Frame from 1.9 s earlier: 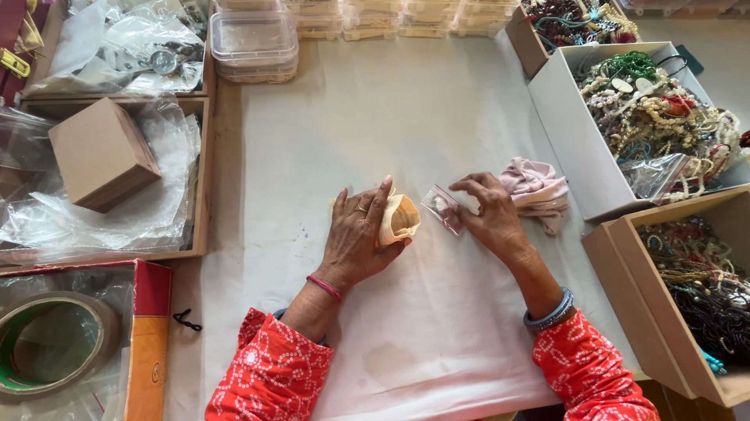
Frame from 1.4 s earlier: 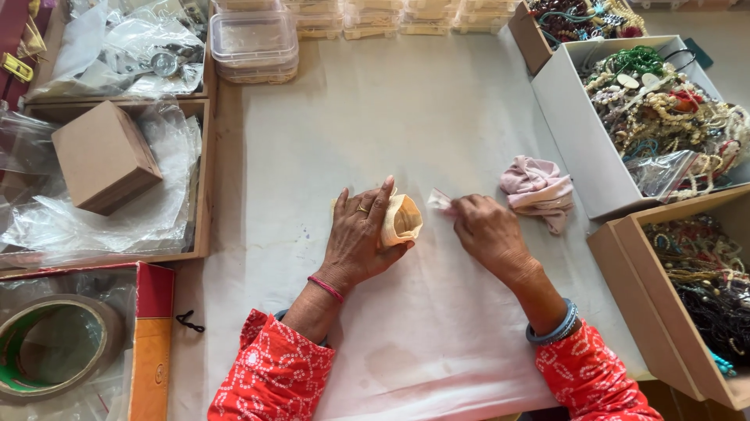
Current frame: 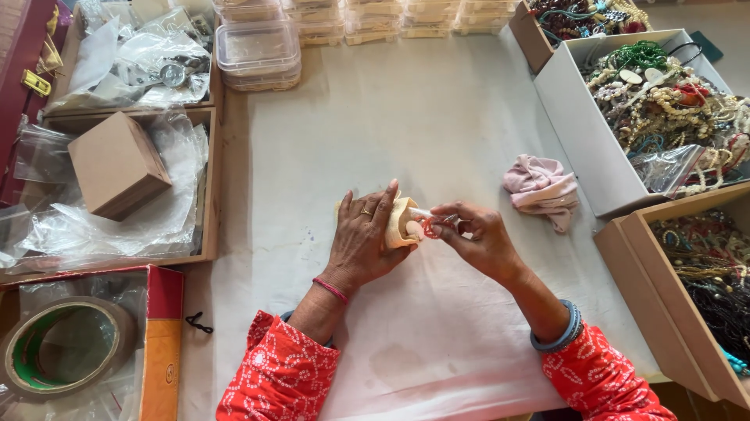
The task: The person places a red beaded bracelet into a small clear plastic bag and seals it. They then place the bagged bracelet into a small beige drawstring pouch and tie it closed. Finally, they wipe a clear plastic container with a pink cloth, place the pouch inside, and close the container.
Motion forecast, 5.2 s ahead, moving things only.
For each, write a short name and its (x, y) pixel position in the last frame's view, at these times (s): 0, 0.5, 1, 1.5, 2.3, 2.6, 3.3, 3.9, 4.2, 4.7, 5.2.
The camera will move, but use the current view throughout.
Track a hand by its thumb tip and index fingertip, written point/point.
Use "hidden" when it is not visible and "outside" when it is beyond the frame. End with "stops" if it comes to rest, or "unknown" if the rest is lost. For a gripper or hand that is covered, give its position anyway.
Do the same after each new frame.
beige drawstring pouch: (395, 222) (393, 226) (362, 228) (365, 229) (367, 235) (382, 220) (396, 205) (389, 207) stops
left hand: (415, 248)/(392, 181) (421, 260)/(401, 187) (407, 232)/(398, 234) (424, 235)/(416, 239) (424, 240)/(414, 242) (427, 242)/(417, 244) (403, 229)/(394, 215) (422, 255)/(406, 233) (419, 253)/(410, 249) (414, 255)/(408, 250) (402, 249)/(397, 249)
right hand: (435, 229)/(432, 209) (418, 233)/(419, 202) (413, 238)/(415, 226) (415, 239)/(407, 230) (415, 253)/(409, 252) (415, 244)/(416, 241) (432, 218)/(415, 206) (423, 240)/(409, 229) (424, 245)/(405, 229) (424, 248)/(417, 243) (438, 223)/(420, 189)

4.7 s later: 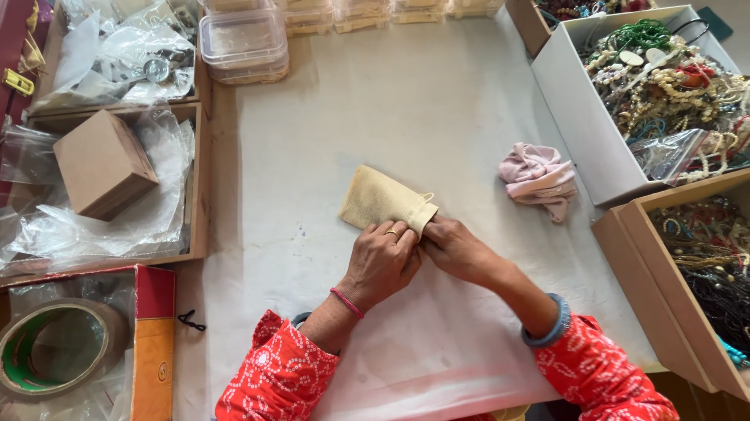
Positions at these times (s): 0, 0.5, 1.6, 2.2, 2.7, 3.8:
beige drawstring pouch: (387, 202) (388, 205) (390, 214) (391, 211) (393, 203) (409, 200)
left hand: (416, 248)/(409, 243) (403, 242)/(397, 242) (393, 255)/(383, 251) (376, 247)/(372, 242) (362, 248)/(363, 245) (370, 244)/(369, 235)
right hand: (426, 240)/(419, 235) (440, 215)/(422, 180) (446, 203)/(437, 199) (445, 208)/(439, 201) (460, 191)/(452, 183) (426, 217)/(443, 190)

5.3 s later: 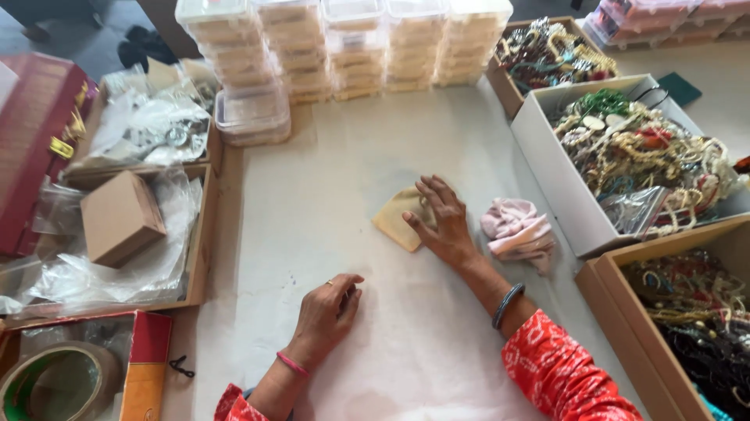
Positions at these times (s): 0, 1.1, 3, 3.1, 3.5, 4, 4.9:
beige drawstring pouch: (403, 218) (413, 218) (417, 211) (416, 211) (418, 213) (410, 208) (412, 208)
pink cloth: (518, 232) (518, 232) (518, 232) (518, 232) (518, 232) (518, 232) (482, 220)
clear hinged plastic container with red sticker: hidden hidden hidden hidden hidden outside (363, 252)
left hand: (357, 292)/(359, 280) outside unknown
right hand: (406, 215)/(418, 183) (420, 212)/(423, 210) (441, 198)/(442, 198) (441, 198)/(441, 199) (439, 201)/(439, 201) (435, 196)/(435, 197) (481, 231)/(484, 209)

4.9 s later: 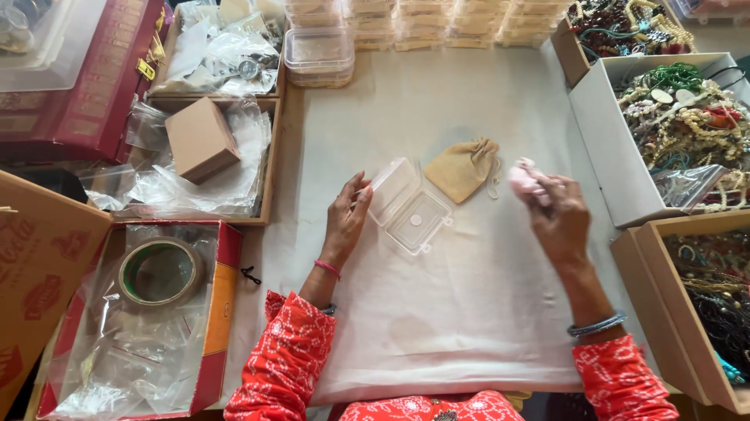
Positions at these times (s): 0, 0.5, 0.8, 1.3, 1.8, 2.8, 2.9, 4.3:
pink cloth: (530, 184) (391, 197) (393, 179) (388, 191) (397, 195) (401, 196) (411, 182) (394, 202)
clear hinged plastic container with red sticker: (405, 207) (385, 186) (386, 189) (385, 190) (390, 199) stops
left hand: (367, 188)/(361, 171) (376, 192)/(376, 176) (381, 197)/(377, 179) (374, 198)/(375, 167) (372, 206)/(376, 165) (365, 193)/(362, 166) (366, 193)/(361, 165) (381, 202)/(381, 173)
right hand: (526, 195)/(533, 173) (381, 216)/(379, 194) (399, 198)/(394, 174) (387, 207)/(385, 180) (397, 198)/(391, 178) (409, 205)/(398, 192) (422, 194)/(409, 176) (403, 208)/(396, 194)

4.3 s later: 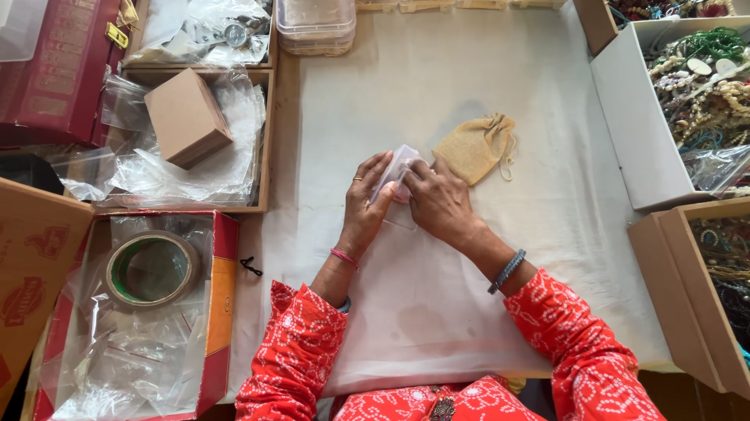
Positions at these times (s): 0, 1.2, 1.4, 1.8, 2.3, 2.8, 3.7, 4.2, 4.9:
pink cloth: (402, 185) (409, 194) (420, 191) (424, 187) (472, 183) (401, 195) (410, 176) (427, 172) (437, 180)
clear hinged plastic container with red sticker: (396, 181) (410, 180) (410, 183) (409, 179) (402, 180) (410, 171) (399, 177) (399, 179) (407, 191)
left hand: (391, 186)/(392, 154) (404, 189)/(399, 150) (408, 194)/(403, 153) (406, 189)/(396, 146) (357, 173)/(368, 147) (380, 182)/(394, 155) (376, 176)/(383, 149) (373, 175)/(387, 153) (404, 208)/(402, 176)
right hand: (414, 193)/(406, 177) (401, 235)/(395, 217) (417, 223)/(414, 206) (419, 216)/(413, 208) (498, 178)/(490, 163) (416, 215)/(414, 198) (411, 188)/(414, 173) (426, 187)/(424, 163) (434, 192)/(430, 180)

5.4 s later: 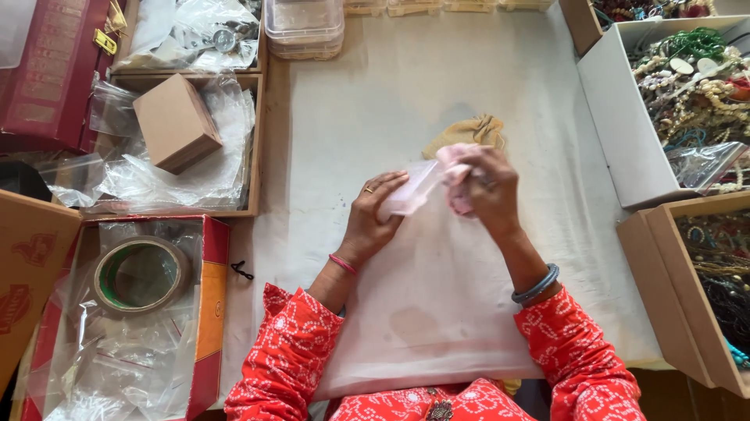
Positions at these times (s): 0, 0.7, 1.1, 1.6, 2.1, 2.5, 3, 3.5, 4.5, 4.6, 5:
pink cloth: (461, 173) (429, 201) (454, 182) (400, 209) (441, 198) (421, 199) (452, 190) (432, 190) (550, 158) stops
clear hinged plastic container with red sticker: (411, 188) (378, 171) (419, 200) (376, 170) (400, 176) (382, 173) (404, 179) (403, 173) (414, 187) (414, 188) (434, 200)
left hand: (403, 207)/(404, 176) (360, 175)/(361, 161) (400, 194)/(400, 180) (360, 180)/(374, 167) (399, 199)/(402, 188) (396, 195)/(388, 176) (370, 182)/(375, 164) (402, 199)/(379, 173) (402, 204)/(390, 172) (409, 209)/(389, 170) (416, 240)/(399, 161)
right hand: (471, 172)/(458, 160) (432, 192)/(427, 182) (452, 178)/(446, 166) (401, 221)/(405, 186) (433, 195)/(436, 179) (401, 214)/(428, 170) (433, 189)/(444, 162) (428, 195)/(440, 159) (447, 184)/(444, 162) (446, 185)/(442, 167) (476, 166)/(472, 167)

